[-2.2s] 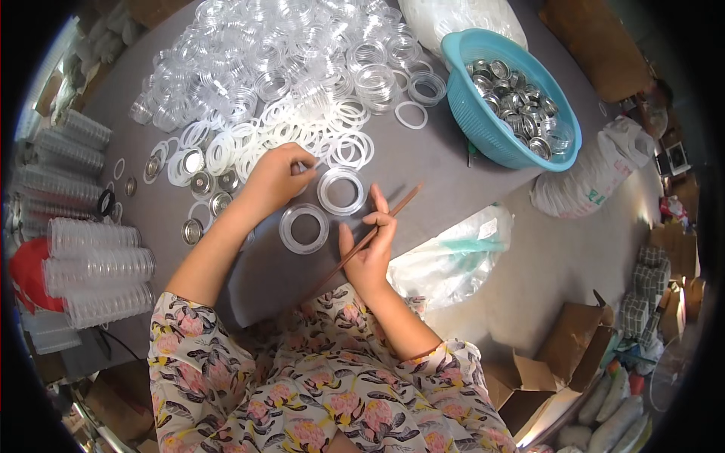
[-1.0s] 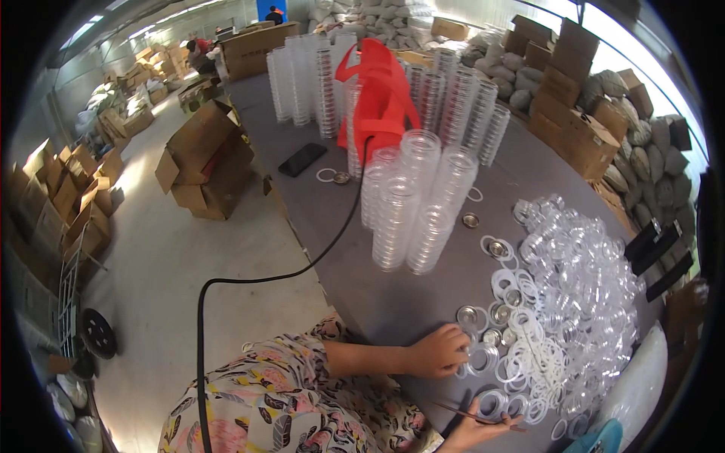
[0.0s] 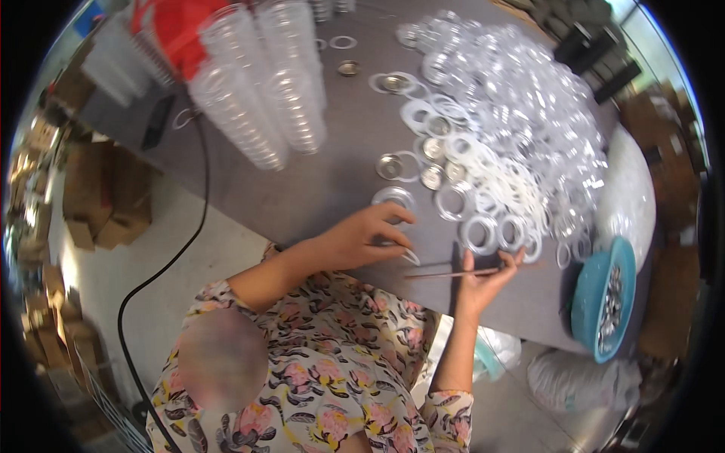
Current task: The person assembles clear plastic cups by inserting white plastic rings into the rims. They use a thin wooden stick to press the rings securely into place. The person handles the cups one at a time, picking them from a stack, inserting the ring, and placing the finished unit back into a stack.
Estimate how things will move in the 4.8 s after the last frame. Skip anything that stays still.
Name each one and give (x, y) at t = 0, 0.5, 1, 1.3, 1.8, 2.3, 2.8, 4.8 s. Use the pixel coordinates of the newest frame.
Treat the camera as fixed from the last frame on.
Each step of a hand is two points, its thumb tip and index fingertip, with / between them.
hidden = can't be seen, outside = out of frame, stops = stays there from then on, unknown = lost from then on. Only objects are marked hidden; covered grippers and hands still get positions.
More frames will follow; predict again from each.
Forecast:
thin wooden stick: (467, 272) (472, 276) (472, 276) (474, 260) (483, 280) (487, 277) (486, 275) (488, 283)
clear plastic cup: (394, 204) (394, 204) (382, 213) (382, 184) (399, 166) stops
clear plastic cup: hidden hidden hidden hidden hidden hidden (428, 87) (414, 226)
white plastic ring: (408, 254) (392, 209) (392, 214) (388, 185) (399, 166) stops
left hand: (400, 253)/(409, 247) (383, 223)/(394, 220) (385, 239)/(402, 213) (392, 211)/(407, 169) (442, 134)/(441, 89) (448, 102)/(451, 78) (427, 90)/(419, 70) (384, 231)/(401, 233)
right hand: (469, 251)/(498, 253) (466, 254)/(498, 260) (467, 253)/(500, 260) (458, 241)/(502, 240) (470, 259)/(508, 260) (474, 253)/(510, 258) (481, 252)/(514, 257) (487, 255)/(516, 261)

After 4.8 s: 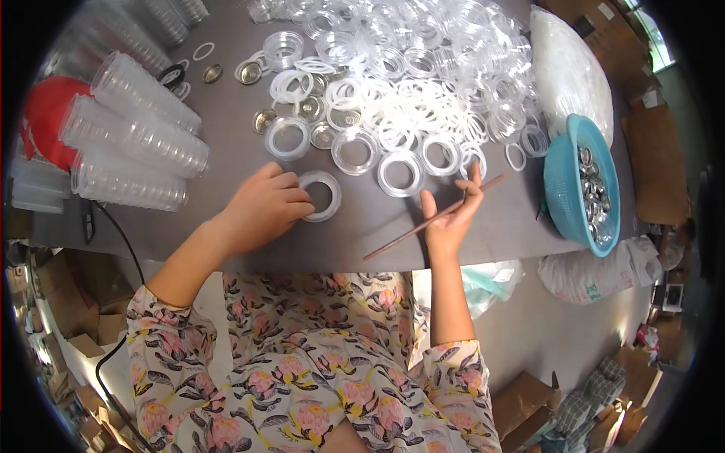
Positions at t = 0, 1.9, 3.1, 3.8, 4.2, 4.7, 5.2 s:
thin wooden stick: (434, 219) (400, 246) (407, 247) (418, 256) (432, 265) stops
white plastic ring: hidden hidden hidden (365, 104) (404, 225) stops
left hand: (295, 214)/(311, 208) (340, 84)/(349, 74) (339, 142)/(336, 134) (351, 108)/(349, 103) (388, 213)/(387, 203) (385, 167)/(390, 157) (418, 124)/(426, 115)
right hand: (421, 190)/(457, 183) (379, 231)/(402, 217) (383, 231)/(407, 220) (403, 226)/(422, 216) (427, 227)/(441, 221) (425, 230)/(439, 225) (440, 232)/(453, 226)

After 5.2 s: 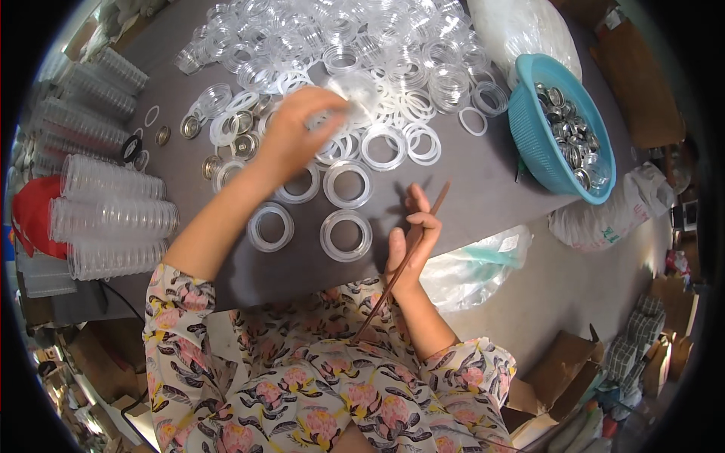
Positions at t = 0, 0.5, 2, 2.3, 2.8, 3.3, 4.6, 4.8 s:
thin wooden stick: (402, 263) (395, 259) (437, 262) (403, 247) (401, 255) (393, 249) (387, 245) (395, 220)
clear plastic cup: (270, 226) (270, 226) (270, 226) (270, 226) (270, 226) (270, 226) (326, 261) (326, 258)
clear plastic cup: (346, 236) (346, 236) (317, 267) (318, 266) (320, 264) (317, 258) hidden hidden
clear plastic cup: (353, 97) (388, 219) (370, 223) stops
white plastic ring: (346, 236) (346, 236) (319, 266) (320, 265) (321, 264) (317, 258) hidden hidden
left hand: (341, 126)/(346, 114) (334, 150)/(342, 139) (324, 294)/(320, 270) (343, 285)/(309, 237) (345, 284)/(305, 234) (289, 255)/(251, 219) (345, 282)/(314, 231) (343, 282)/(313, 230)
right hand: (397, 228)/(412, 218) (385, 227)/(403, 217) (416, 233)/(387, 282) (364, 228)/(357, 274) (351, 226)/(357, 275) (371, 211)/(356, 262) (361, 210)/(351, 267) (355, 189)/(354, 245)

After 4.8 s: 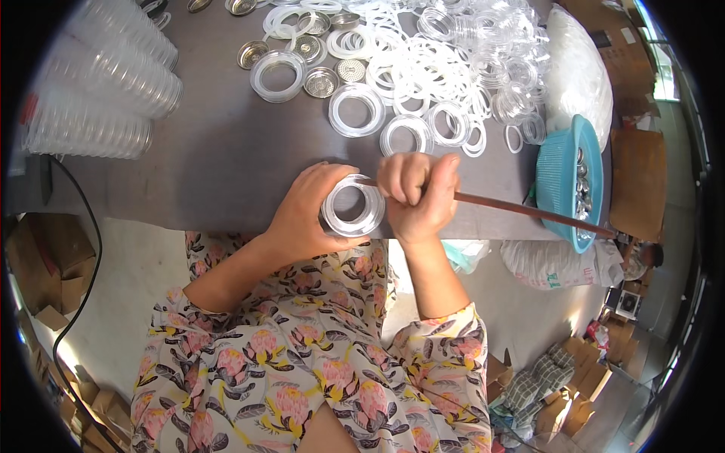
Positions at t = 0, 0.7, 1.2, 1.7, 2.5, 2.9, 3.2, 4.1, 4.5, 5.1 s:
thin wooden stick: (487, 203) (454, 178) (486, 244) (484, 247) (479, 229) (508, 247) (520, 256) (506, 226) (511, 179) (506, 205)
clear plastic cup: (278, 76) (278, 76) (278, 76) (278, 76) (278, 76) (296, 84) (356, 187) stops
clear plastic cup: (352, 205) (346, 208) (348, 203) (352, 200) (350, 187) (350, 187) hidden hidden hidden hidden
white plastic ring: (278, 76) (278, 76) (278, 76) (278, 76) (278, 76) (296, 84) (356, 187) stops
left hand: (360, 236)/(356, 171) (356, 232)/(352, 171) (359, 232)/(352, 168) (358, 227)/(354, 166) (350, 215)/(342, 138) (287, 127)/(293, 117) (333, 221)/(343, 211) (359, 225)/(357, 151) (361, 224)/(358, 151) (337, 147)/(351, 116)
right hand: (468, 158)/(421, 207) (406, 150)/(385, 213) (458, 174)/(405, 224) (440, 190)/(403, 246) (446, 176)/(400, 228) (522, 207)/(460, 240) (554, 223)/(488, 252) (470, 169)/(427, 229) (462, 119)/(418, 180) (517, 161)/(461, 204)

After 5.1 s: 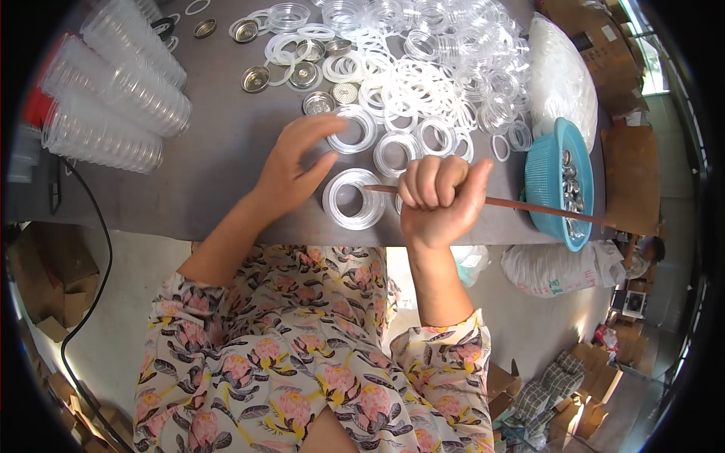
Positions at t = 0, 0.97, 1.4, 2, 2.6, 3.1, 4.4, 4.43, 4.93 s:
thin wooden stick: (487, 202) (482, 208) (506, 198) (520, 218) (528, 251) (502, 238) (508, 186) (505, 183) (567, 233)
clear plastic cup: (398, 153) (398, 153) (398, 153) (398, 153) (393, 154) (362, 198) stops
clear plastic cup: (352, 129) (354, 205) (356, 203) (356, 203) (356, 203) hidden hidden hidden hidden
white plastic ring: (352, 129) (354, 205) (356, 203) (356, 203) (356, 203) hidden hidden hidden hidden
left hand: (334, 162)/(346, 134) (365, 244)/(366, 165) (365, 243)/(364, 168) (357, 213)/(367, 152) (353, 179)/(361, 173) (362, 242)/(366, 161) stops
right hand: (494, 161)/(447, 204) (455, 167)/(416, 225) (468, 155)/(433, 219) (536, 183)/(486, 221) (553, 223)/(499, 250) (505, 194)/(444, 250) (462, 144)/(428, 216) (455, 143)/(420, 216) (538, 185)/(498, 220)

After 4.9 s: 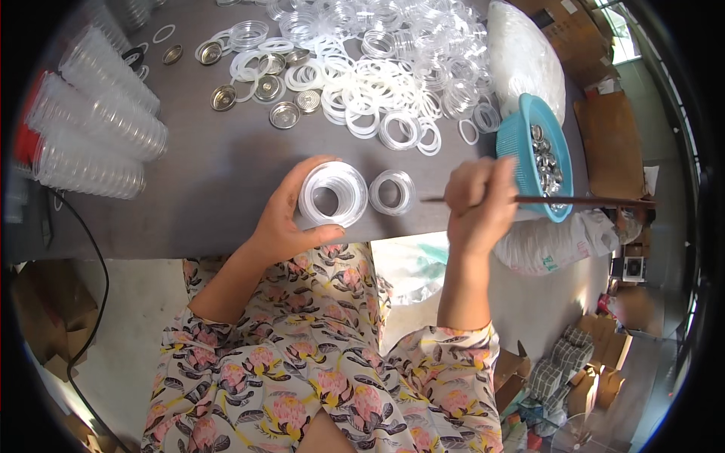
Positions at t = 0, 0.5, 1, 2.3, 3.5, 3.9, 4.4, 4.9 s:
thin wooden stick: (538, 200) (478, 274) (508, 208) (453, 123) hidden (546, 224) (478, 161) (493, 143)
clear plastic cup: (399, 130) (399, 130) (399, 130) hidden (375, 155) (354, 189) stops
clear plastic cup: (392, 193) (400, 177) (343, 190) (340, 197) (342, 194) hidden hidden hidden
left hand: (339, 233)/(332, 160) (343, 234)/(333, 159) (348, 235)/(340, 146) (349, 236)/(335, 154) (314, 227)/(308, 152) (359, 231)/(353, 144) (360, 235)/(352, 151) (365, 240)/(351, 153)
right hand: (501, 159)/(467, 198) (407, 211)/(410, 201) (543, 183)/(498, 226) (424, 90)/(392, 166) (400, 194)/(397, 182) (482, 195)/(455, 221) (464, 123)/(435, 202) (451, 107)/(439, 197)

